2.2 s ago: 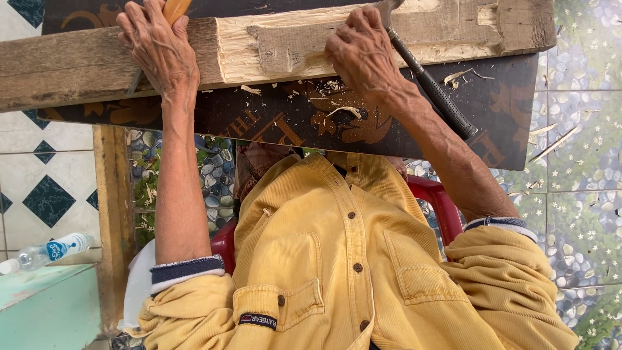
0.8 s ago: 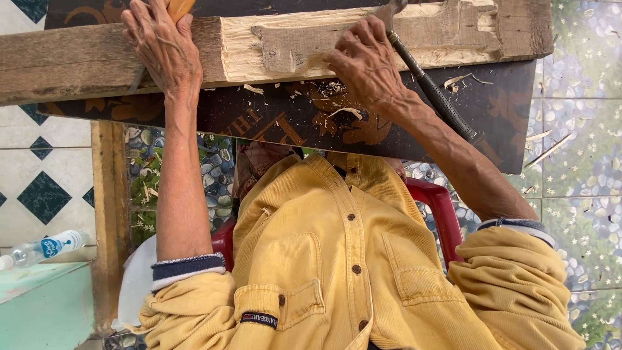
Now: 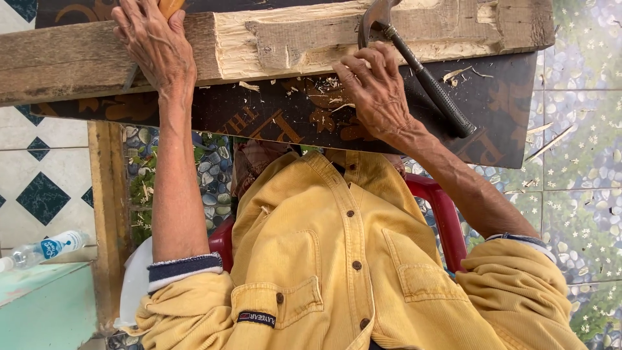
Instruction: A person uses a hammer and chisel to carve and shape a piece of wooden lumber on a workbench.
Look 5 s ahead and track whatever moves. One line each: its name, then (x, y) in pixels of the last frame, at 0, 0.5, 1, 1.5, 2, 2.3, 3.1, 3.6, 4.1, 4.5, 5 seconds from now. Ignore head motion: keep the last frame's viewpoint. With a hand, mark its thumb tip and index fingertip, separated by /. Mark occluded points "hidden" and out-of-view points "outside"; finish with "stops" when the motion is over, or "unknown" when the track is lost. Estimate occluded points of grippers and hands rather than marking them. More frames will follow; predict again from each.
chisel with orange wooden handle: (155, 31) (157, 28) (158, 19) (287, 82) (381, 96) (406, 83) (422, 62) (418, 68) (404, 76) stops
claw hammer with black grip: (418, 69) (418, 66) (439, 46) (464, 24) stops
left hand: (180, 7)/outside (178, 7)/outside (178, 8)/(157, 3) (310, 87)/(311, 83) (282, 58)/(266, 36) (197, 24)/(186, 20) (193, 16)/(183, 21) stops
right hand: (359, 76)/(337, 60) (402, 75)/(406, 52) (428, 38)/(431, 24) (376, 96)/(366, 72) (391, 106)/(392, 93) (418, 97)/(420, 78) (429, 72)/(433, 52) (425, 78)/(424, 58) (410, 83)/(405, 67) (403, 80)/(400, 66) (408, 78)/(404, 66)

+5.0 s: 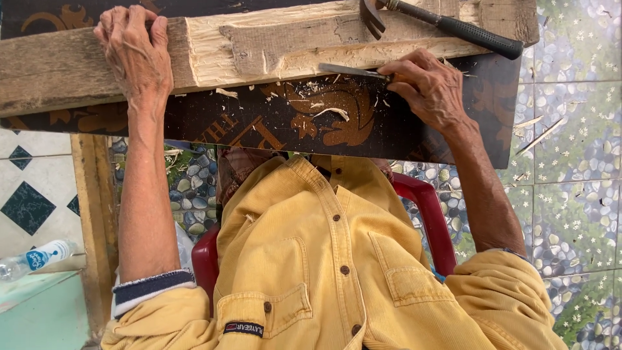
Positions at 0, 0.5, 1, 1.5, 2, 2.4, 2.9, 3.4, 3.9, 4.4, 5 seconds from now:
chisel with orange wooden handle: (385, 77) (363, 78) (382, 84) (359, 80) (361, 77) (379, 72) (354, 72) (366, 74) (359, 76) (349, 92) (368, 84)
right hand: (389, 80)/(385, 68) (368, 81)/(363, 68) (386, 88)/(381, 74) (363, 84)/(358, 73) (366, 81)/(363, 68) (383, 77)/(380, 65) (356, 77)/(351, 64) (370, 80)/(364, 68) (364, 79)/(361, 68) (357, 96)/(351, 87) (370, 90)/(368, 75)

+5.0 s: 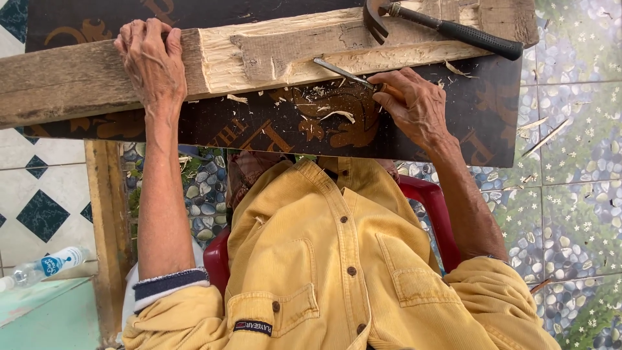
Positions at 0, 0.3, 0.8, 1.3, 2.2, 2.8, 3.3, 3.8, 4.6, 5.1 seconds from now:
long partly carved wooden beam: (246, 56) (246, 56) (246, 56) (246, 56) (246, 56) (246, 56) (241, 59) (229, 47) (216, 45) (217, 45)
chisel with orange wooden handle: (373, 87) (362, 98) (383, 101) (416, 98) (410, 108) (479, 52) outside (499, 6) (443, 56) (420, 33)
claw hammer with black grip: (441, 26) (441, 26) (441, 26) (441, 26) (441, 26) (441, 26) (441, 26) (441, 26) (441, 26) (414, 28)
left hand: (176, 27)/(168, 37) (174, 26)/(167, 36) (176, 29)/(167, 37) (175, 26)/(166, 38) (175, 26)/(167, 38) (173, 27)/(165, 36) (161, 28)/(164, 34) (146, 7)/(149, 13) (137, 3)/(136, 7) outside/(137, 7)
right hand: (375, 92)/(373, 79) (369, 107)/(365, 95) (388, 108)/(386, 90) (418, 110)/(421, 94) (413, 119)/(414, 103) (473, 63)/(488, 56) (496, 1)/outside (489, 16)/(507, 2) (433, 65)/(450, 55) (420, 37)/(442, 46)

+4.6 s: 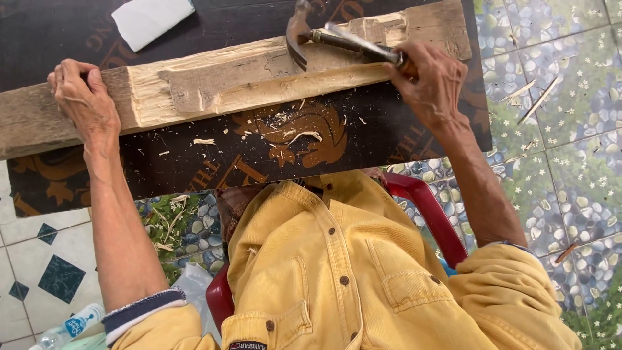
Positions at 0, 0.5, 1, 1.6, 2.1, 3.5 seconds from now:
chisel with orange wooden handle: (391, 55) (366, 36) (391, 55) (427, 82) (423, 81) (432, 99)
claw hammer with black grip: (363, 49) (355, 35) (348, 19) (340, 1) stops
left hand: (91, 71)/(91, 75) (91, 68)/(92, 76) (91, 70)/(93, 78) (87, 70)/(92, 72) (91, 71)/(95, 72) (272, 78)/(258, 48)
right hand: (384, 66)/(398, 53) (368, 40)/(391, 44) unknown

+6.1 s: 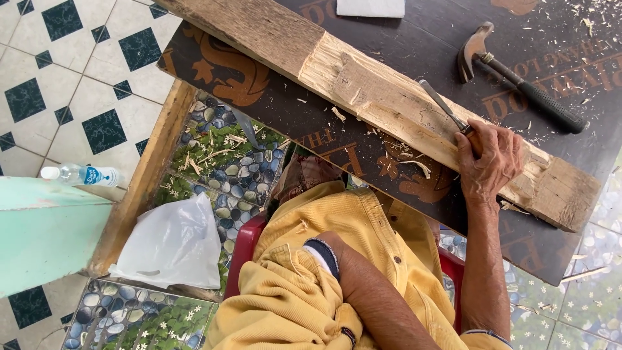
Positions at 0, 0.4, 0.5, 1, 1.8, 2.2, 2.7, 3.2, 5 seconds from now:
long partly carved wooden beam: (343, 77) (343, 77) (343, 77) (343, 77) (345, 77) (366, 77) (387, 88) stops
chisel with orange wooden handle: (462, 126) (464, 128) (462, 128) (460, 126) (458, 126) (493, 115) (525, 111) (509, 115) (410, 44)
right hand: (458, 130)/(473, 123) (475, 132)/(481, 120) (483, 130)/(486, 117) (491, 118)/(486, 109) (453, 131)/(474, 127) (486, 118)/(506, 122) (516, 112)/(536, 114) (503, 121)/(521, 119) (506, 83)/(526, 76)

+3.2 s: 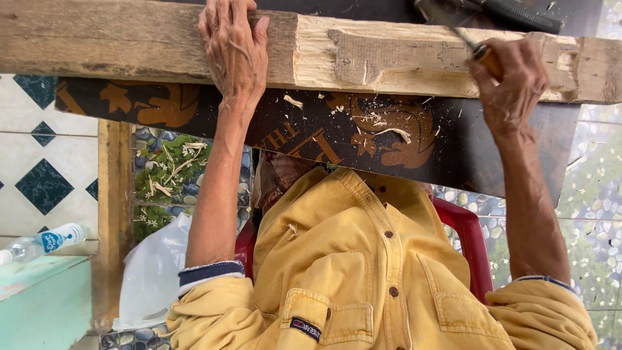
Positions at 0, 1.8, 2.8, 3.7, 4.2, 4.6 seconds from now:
chisel with orange wooden handle: (475, 48) (350, 11) (351, 14) (352, 12) stops
claw hammer with black grip: (491, 6) (481, 10) (488, 84) (469, 110) (477, 109) (493, 107)
left hand: (266, 17)/(248, 0) (372, 23)/outside (370, 25)/outside (371, 29)/outside (373, 29)/(371, 9) (378, 30)/(379, 0)
right hand: (470, 56)/(489, 48) (462, 8)/outside (485, 90)/(475, 89) (466, 119)/(456, 120) (480, 117)/(461, 121) (487, 104)/(486, 101)

